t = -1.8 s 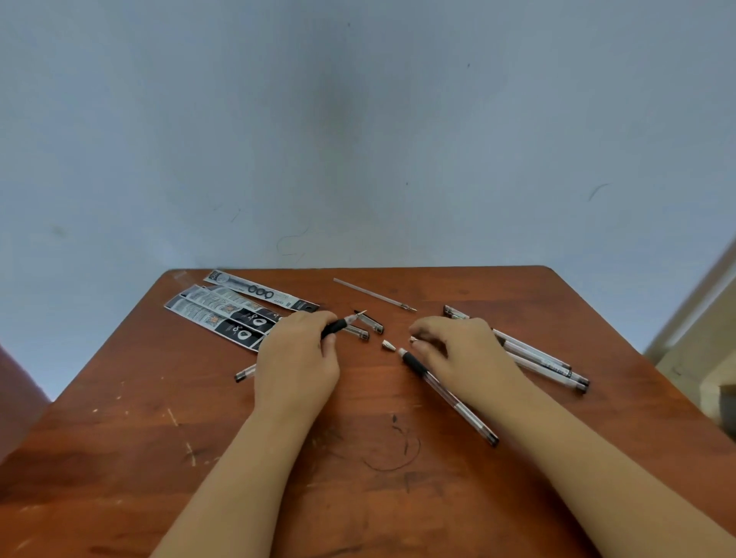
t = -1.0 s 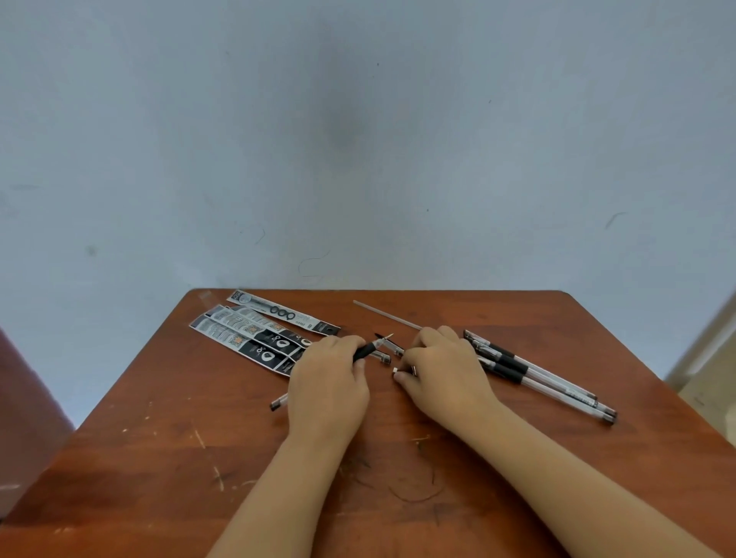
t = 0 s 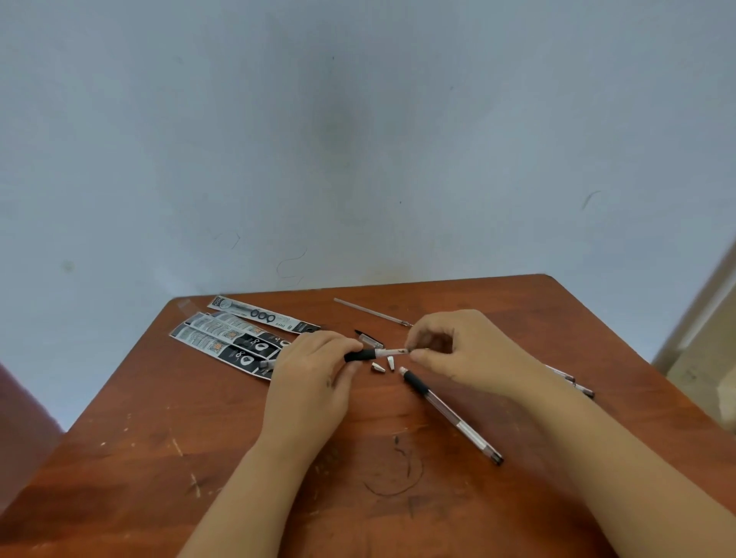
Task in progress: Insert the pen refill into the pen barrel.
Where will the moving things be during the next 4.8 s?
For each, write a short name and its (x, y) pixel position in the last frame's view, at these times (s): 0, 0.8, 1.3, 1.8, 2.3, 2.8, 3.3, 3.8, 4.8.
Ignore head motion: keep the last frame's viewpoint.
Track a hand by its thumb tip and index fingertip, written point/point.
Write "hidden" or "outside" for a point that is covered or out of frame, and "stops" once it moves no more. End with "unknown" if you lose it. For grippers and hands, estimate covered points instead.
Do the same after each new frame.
clear pen barrel with black grip: (352, 357) (323, 352) (335, 352) (340, 328) (368, 353) (400, 376) (413, 401) (424, 408) (433, 411)
clear pen barrel with black grip: (522, 363) (522, 363) (522, 363) (522, 363) (522, 363) (522, 363) (522, 363) (522, 363) (511, 402)
thin pen refill: (393, 352) (433, 296) (367, 313) (369, 319) stops
left hand: (358, 361)/(360, 350) (322, 344)/(325, 330) (334, 332)/(337, 320) (337, 325)/(346, 305) (353, 341)/(335, 296) (372, 356)/(370, 340) (370, 386)/(353, 340) stops
right hand: (402, 349)/(397, 354) (457, 304)/(454, 308) (388, 305)/(391, 309) (413, 308)/(411, 313) (388, 367)/(377, 350) (397, 379)/(389, 365) (403, 403)/(404, 389) (406, 382)/(417, 375) (467, 345)/(442, 317)

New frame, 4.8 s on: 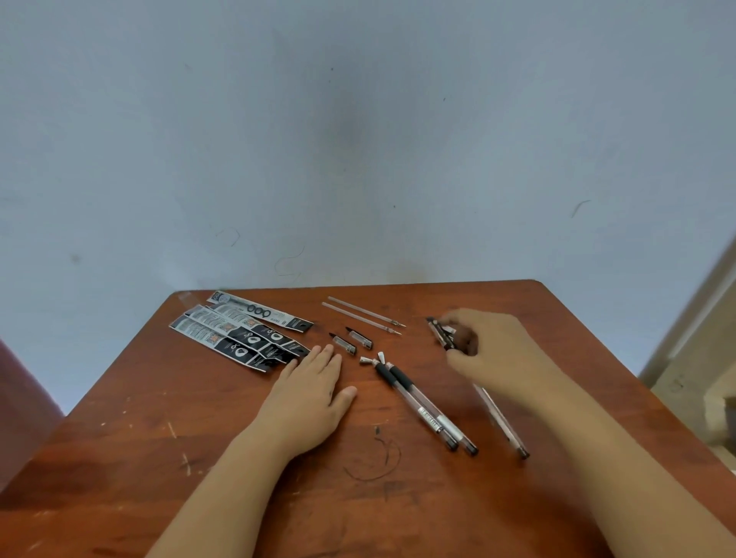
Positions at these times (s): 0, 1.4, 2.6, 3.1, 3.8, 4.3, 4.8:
clear pen barrel with black grip: (485, 398) (325, 386) (321, 359) (286, 347) (297, 347) (374, 373) (384, 374)
clear pen cap with black clip: (440, 334) (388, 369) (415, 336) (346, 342) (329, 350) stops
silver cone pen tip: hidden hidden (342, 349) (304, 334) (324, 327) (403, 366) (408, 371)
left hand: (356, 376)/(344, 334) (379, 372)/(388, 359) (333, 334)/(343, 313) (289, 333)/(296, 326) (305, 334)/(309, 324) (378, 382)/(381, 370) (380, 379)/(383, 365)
right hand: (448, 344)/(427, 316) (393, 373)/(378, 363) (428, 343)/(418, 340) (349, 333)/(348, 325) (347, 318)/(354, 327) (398, 340)/(437, 390) (398, 346)/(405, 393)

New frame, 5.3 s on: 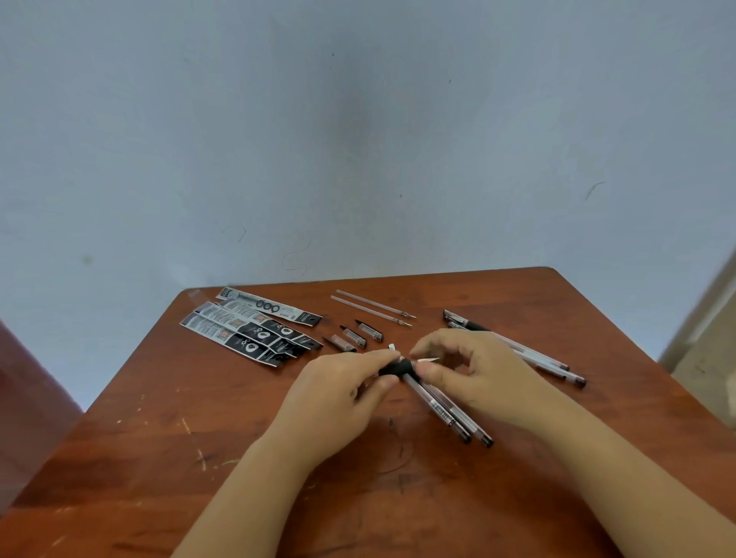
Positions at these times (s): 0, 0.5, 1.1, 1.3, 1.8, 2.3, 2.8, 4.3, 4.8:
clear pen barrel with black grip: (391, 368) (390, 365) (384, 366) (386, 367) (348, 344) (317, 340) (323, 344) (360, 364) (379, 375)
thin pen refill: hidden hidden hidden hidden hidden hidden hidden (394, 359) (405, 346)
silver cone pen tip: (425, 360) (418, 361) (423, 360) (418, 364) (443, 343) (352, 355) (360, 357) hidden (361, 352)
left hand: (405, 379)/(412, 350) (396, 372)/(402, 361) (392, 374)/(394, 363) (394, 372)/(396, 363) (355, 335)/(358, 319) (309, 325)/(313, 313) (316, 329)/(319, 318) (366, 362)/(372, 342) (384, 385)/(391, 362)
right hand: (405, 361)/(402, 364) (406, 349)/(406, 367) (411, 365)/(411, 366) (407, 354)/(406, 362) (433, 347)/(433, 347) (342, 347)/(348, 337) (352, 382)/(359, 358) (402, 345)/(402, 334) (391, 363)/(382, 353)

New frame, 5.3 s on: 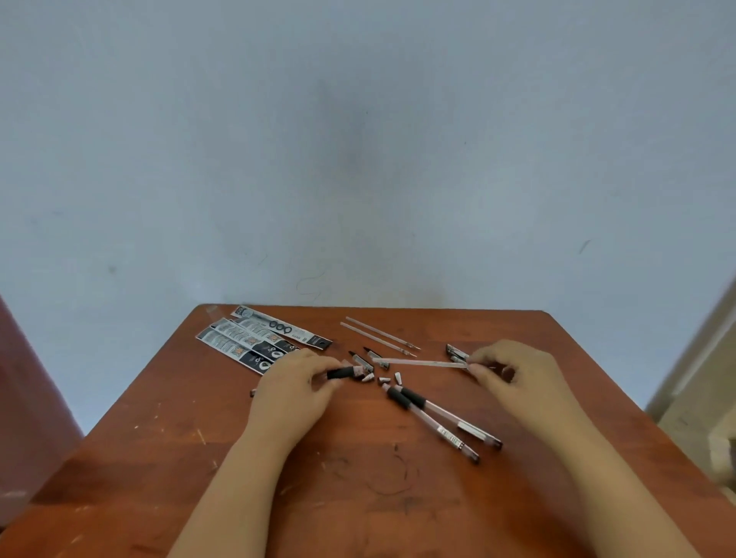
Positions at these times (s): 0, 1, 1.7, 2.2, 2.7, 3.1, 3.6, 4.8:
clear pen barrel with black grip: (336, 373) (336, 366) (383, 386) (417, 409) (408, 415) (416, 430) stops
clear pen barrel with black grip: (516, 394) (516, 394) (516, 394) (516, 394) (516, 394) (482, 373) (480, 389) (385, 397)
thin pen refill: (423, 364) (377, 337) stops
clear pen cap with black clip: (462, 366) (462, 366) (462, 366) (462, 366) (462, 366) (464, 364) (456, 376) (409, 387)
left hand: (342, 371)/(349, 355) (349, 349)/(351, 339) (372, 368)/(365, 354) (349, 375)/(355, 352) (371, 410)/(358, 364) (373, 411)/(356, 366) (375, 411)/(356, 366) (395, 393)/(405, 377)
right hand: (469, 362)/(459, 363) (399, 335)/(405, 336) (393, 403)/(384, 392) (409, 391)/(413, 389) (391, 401)/(408, 392) (476, 354)/(484, 357) (474, 376)/(471, 371) (417, 387)/(415, 379)

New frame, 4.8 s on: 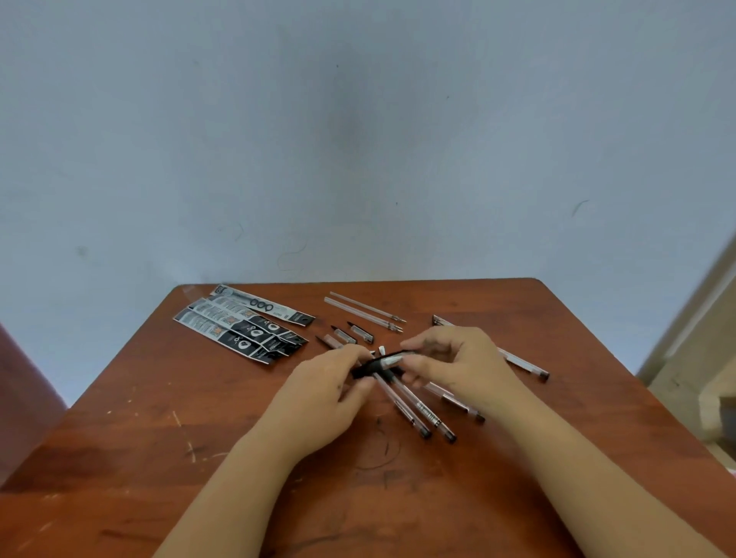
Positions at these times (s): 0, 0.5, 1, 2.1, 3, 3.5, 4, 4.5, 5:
clear pen barrel with black grip: (361, 370) (322, 393) (317, 391) (275, 341) (308, 350) (355, 367) (355, 366) (353, 363) (340, 354)
clear pen cap with black clip: (391, 360) (382, 376) (383, 372) (338, 352) hidden hidden hidden hidden hidden
silver cone pen tip: hidden hidden hidden (301, 328) (350, 338) (383, 362) (387, 363) (390, 357) (397, 338)
left hand: (375, 367)/(385, 350) (381, 364)/(387, 365) (380, 363)/(386, 364) (288, 325)/(297, 318) (339, 340)/(343, 327) (385, 371)/(389, 341) (376, 370)/(379, 359) (375, 368)/(376, 358) (366, 358)/(362, 350)
right hand: (398, 359)/(393, 352) (381, 371)/(371, 376) (383, 368)/(377, 369) (356, 382)/(350, 375) (362, 317)/(357, 311) (378, 347)/(394, 380) (375, 347)/(374, 373) (375, 357)/(371, 349) (389, 341)/(384, 340)

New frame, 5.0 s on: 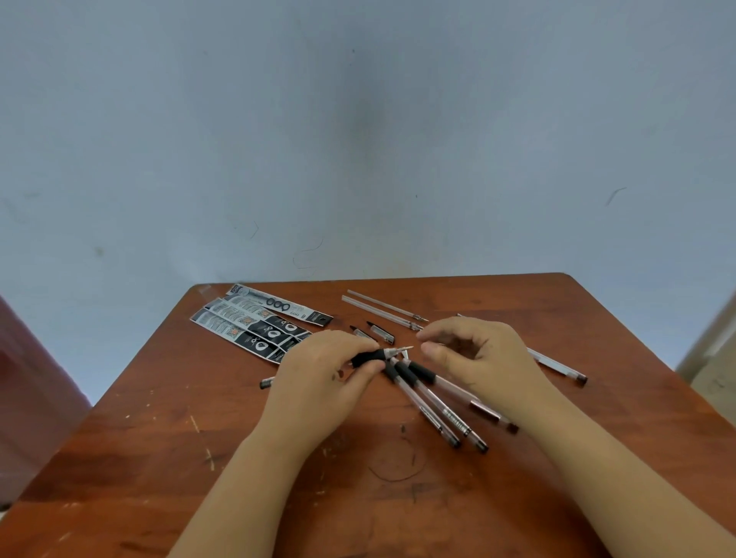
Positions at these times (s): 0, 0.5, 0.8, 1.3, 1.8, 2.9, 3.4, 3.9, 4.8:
clear pen barrel with black grip: (363, 359) (304, 341) (302, 344) (314, 343) (366, 368) (307, 350) (313, 357) (325, 360) (321, 352)
thin pen refill: (401, 349) (334, 320) (325, 325) (337, 327) (399, 365) (424, 328) (395, 378) (414, 321) (372, 315)
silver cone pen tip: (423, 341) (432, 340) (400, 353) (356, 358) hidden (361, 370) stops
left hand: (390, 361)/(385, 352) (318, 323)/(320, 317) (309, 326)/(314, 322) (319, 324)/(320, 318) (389, 372)/(391, 360) (324, 337)/(327, 322) (326, 338)/(327, 328) (336, 341)/(337, 332) (326, 331)/(328, 325)
right hand: (414, 343)/(410, 343) (432, 338)/(419, 316) (395, 346)/(386, 336) (343, 350)/(345, 342) (397, 357)/(381, 331) (466, 321)/(456, 323) (418, 368)/(418, 372) (435, 315)/(435, 317) (397, 312)/(398, 313)

